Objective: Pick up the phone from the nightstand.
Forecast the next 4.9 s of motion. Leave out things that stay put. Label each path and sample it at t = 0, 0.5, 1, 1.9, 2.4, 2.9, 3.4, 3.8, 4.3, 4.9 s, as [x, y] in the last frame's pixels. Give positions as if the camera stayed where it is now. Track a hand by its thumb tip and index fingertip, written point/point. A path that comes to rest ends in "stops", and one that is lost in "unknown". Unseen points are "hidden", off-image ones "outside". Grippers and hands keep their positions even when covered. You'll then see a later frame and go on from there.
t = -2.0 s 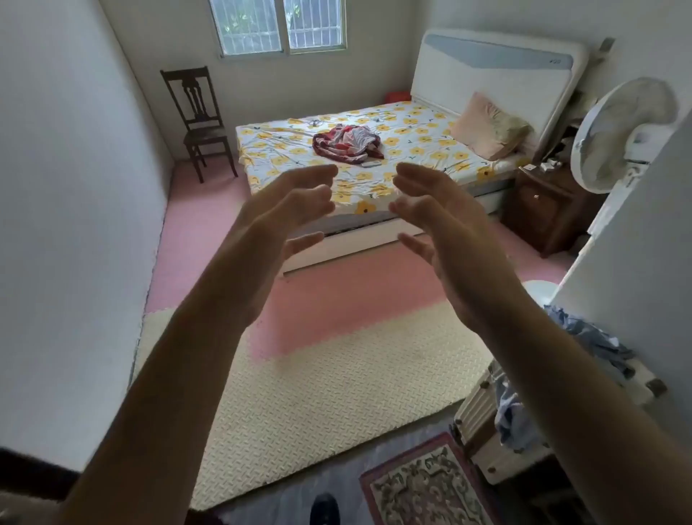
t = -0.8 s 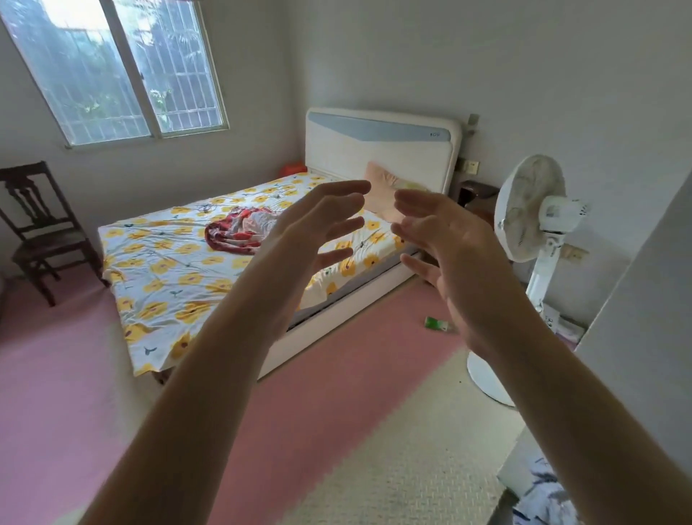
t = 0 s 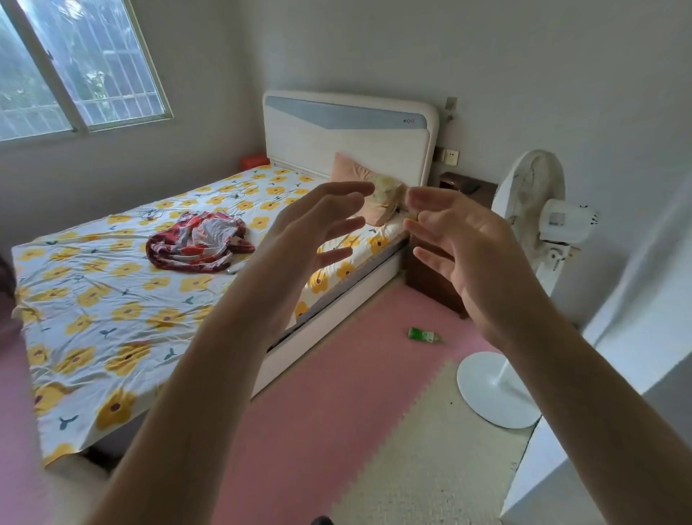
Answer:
left hand: [359, 199]/[386, 187] [302, 135]/[316, 129] [330, 128]/[343, 126] [387, 110]/[394, 110] [387, 99]/[394, 101] [412, 98]/[419, 102] [452, 102]/[456, 105] [459, 107]/[462, 109] [463, 107]/[466, 110] [455, 107]/[457, 116]
right hand: [422, 218]/[404, 196] [333, 141]/[325, 132] [365, 139]/[356, 129] [411, 113]/[408, 109] [405, 106]/[404, 103] [430, 106]/[428, 102] [468, 109]/[466, 105] [470, 125]/[472, 123] [468, 139]/[474, 140] [457, 181]/[474, 183]

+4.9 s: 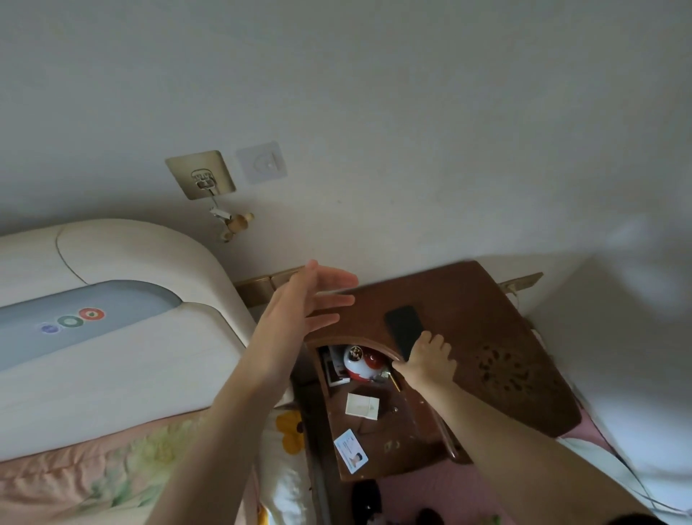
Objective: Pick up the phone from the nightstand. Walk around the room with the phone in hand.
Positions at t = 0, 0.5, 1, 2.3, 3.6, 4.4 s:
smartphone with black screen: [407, 330] [407, 331] [405, 335] [460, 289] hidden hidden
left hand: [318, 256]/[354, 285] [303, 270]/[336, 285] [326, 260]/[351, 269] [458, 235]/[518, 274] unknown
right hand: [393, 360]/[428, 335] [393, 356]/[431, 334] [393, 357]/[433, 334] [552, 273]/[528, 306] unknown

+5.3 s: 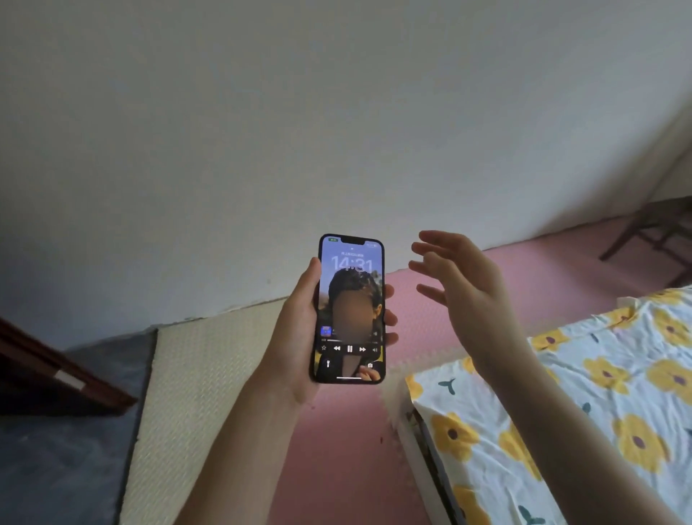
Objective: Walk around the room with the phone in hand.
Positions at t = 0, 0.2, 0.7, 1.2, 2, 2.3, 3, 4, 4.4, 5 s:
smartphone with black screen: [349, 310] [358, 259] [333, 154] [388, 119] [540, 86] [563, 81] [660, 69] outside outside outside
left hand: [324, 260]/[386, 282] [338, 218]/[389, 235] [325, 124]/[357, 138] [384, 95]/[407, 110] [545, 63]/[561, 81] [571, 58]/[584, 78] [674, 50]/[683, 64] outside outside outside
right hand: [432, 258]/[419, 236] [426, 219]/[417, 201] [375, 122]/[375, 112] [436, 106]/[436, 95] [584, 77]/[590, 71] [606, 67]/[613, 63] outside outside outside outside

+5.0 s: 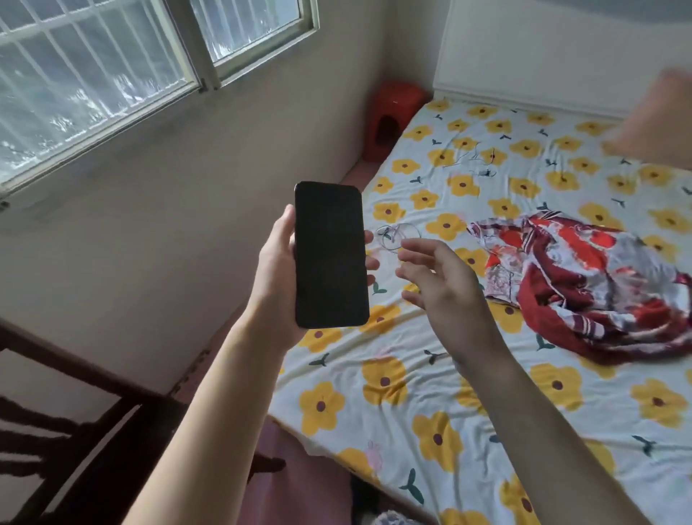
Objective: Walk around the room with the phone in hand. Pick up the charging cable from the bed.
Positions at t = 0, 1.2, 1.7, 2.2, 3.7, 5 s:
smartphone with black screen: [331, 254] [346, 236] [352, 240] [355, 239] [348, 262] hidden
purple charging cable with plug: [396, 238] [396, 238] [395, 236] [401, 242] [474, 274] hidden
left hand: [295, 206]/[354, 222] [337, 217]/[356, 227] [345, 222]/[363, 233] [347, 219]/[360, 229] [335, 193]/[384, 227] unknown
right hand: [407, 260]/[398, 242] [381, 283]/[391, 275] [395, 256]/[398, 245] [401, 256]/[401, 253] [451, 283]/[443, 292] unknown

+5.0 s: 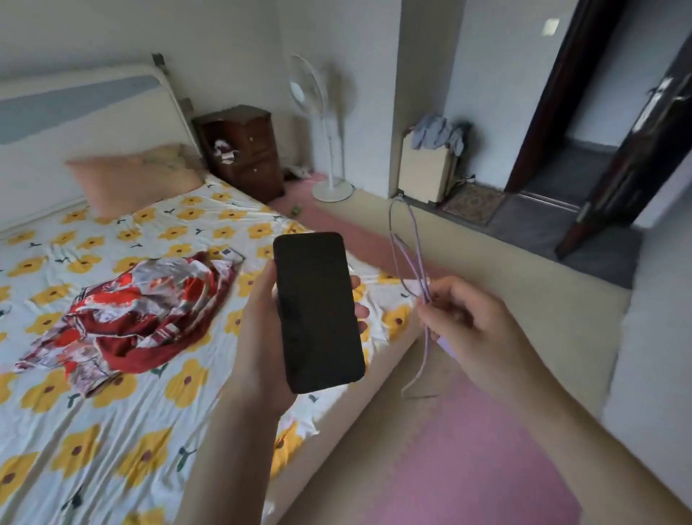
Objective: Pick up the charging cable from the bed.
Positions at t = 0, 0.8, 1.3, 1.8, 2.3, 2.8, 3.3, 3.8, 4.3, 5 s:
smartphone with black screen: [318, 312] [492, 147] [532, 118] [543, 93] [475, 87] [420, 82] [382, 74] [347, 83] [296, 83] [262, 80]
purple charging cable with plug: [415, 281] [579, 78] [607, 56] [604, 40] [512, 44] [439, 46] [396, 43] [358, 52] [305, 51] [269, 48]
left hand: [292, 257]/[347, 274] [485, 111]/[512, 126] [529, 92]/[547, 106] [538, 72]/[552, 84] [469, 68]/[479, 80] [409, 67]/[423, 77] [370, 62]/[383, 69] [353, 81]/[343, 86] [302, 80]/[292, 87] [270, 79]/[258, 82]
right hand: [417, 304]/[418, 312] [543, 156]/[548, 157] [576, 120]/[579, 121] [567, 91]/[570, 93] [492, 81]/[492, 83] [426, 75]/[426, 75] [386, 70]/[388, 70] [351, 77]/[352, 77] [303, 76]/[305, 76] [269, 72]/[270, 73]

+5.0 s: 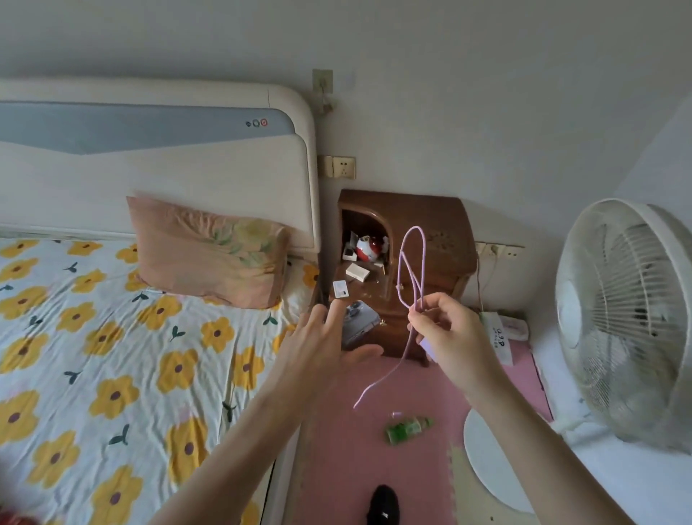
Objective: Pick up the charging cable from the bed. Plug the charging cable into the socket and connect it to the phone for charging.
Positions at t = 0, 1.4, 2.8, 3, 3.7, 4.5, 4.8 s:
smartphone with black screen: [357, 324] [303, 155] [302, 145] stops
purple charging cable with plug: [413, 289] [320, 141] [337, 190] [334, 191] [334, 190] [336, 189] [335, 182]
left hand: [382, 346]/[343, 314] [296, 168]/[295, 154] [295, 156]/[296, 143] [293, 154]/[293, 141] [295, 157]/[294, 143] stops
right hand: [411, 309]/[410, 315] [311, 151]/[308, 149] [335, 170]/[345, 174] [342, 167]/[342, 174] stops

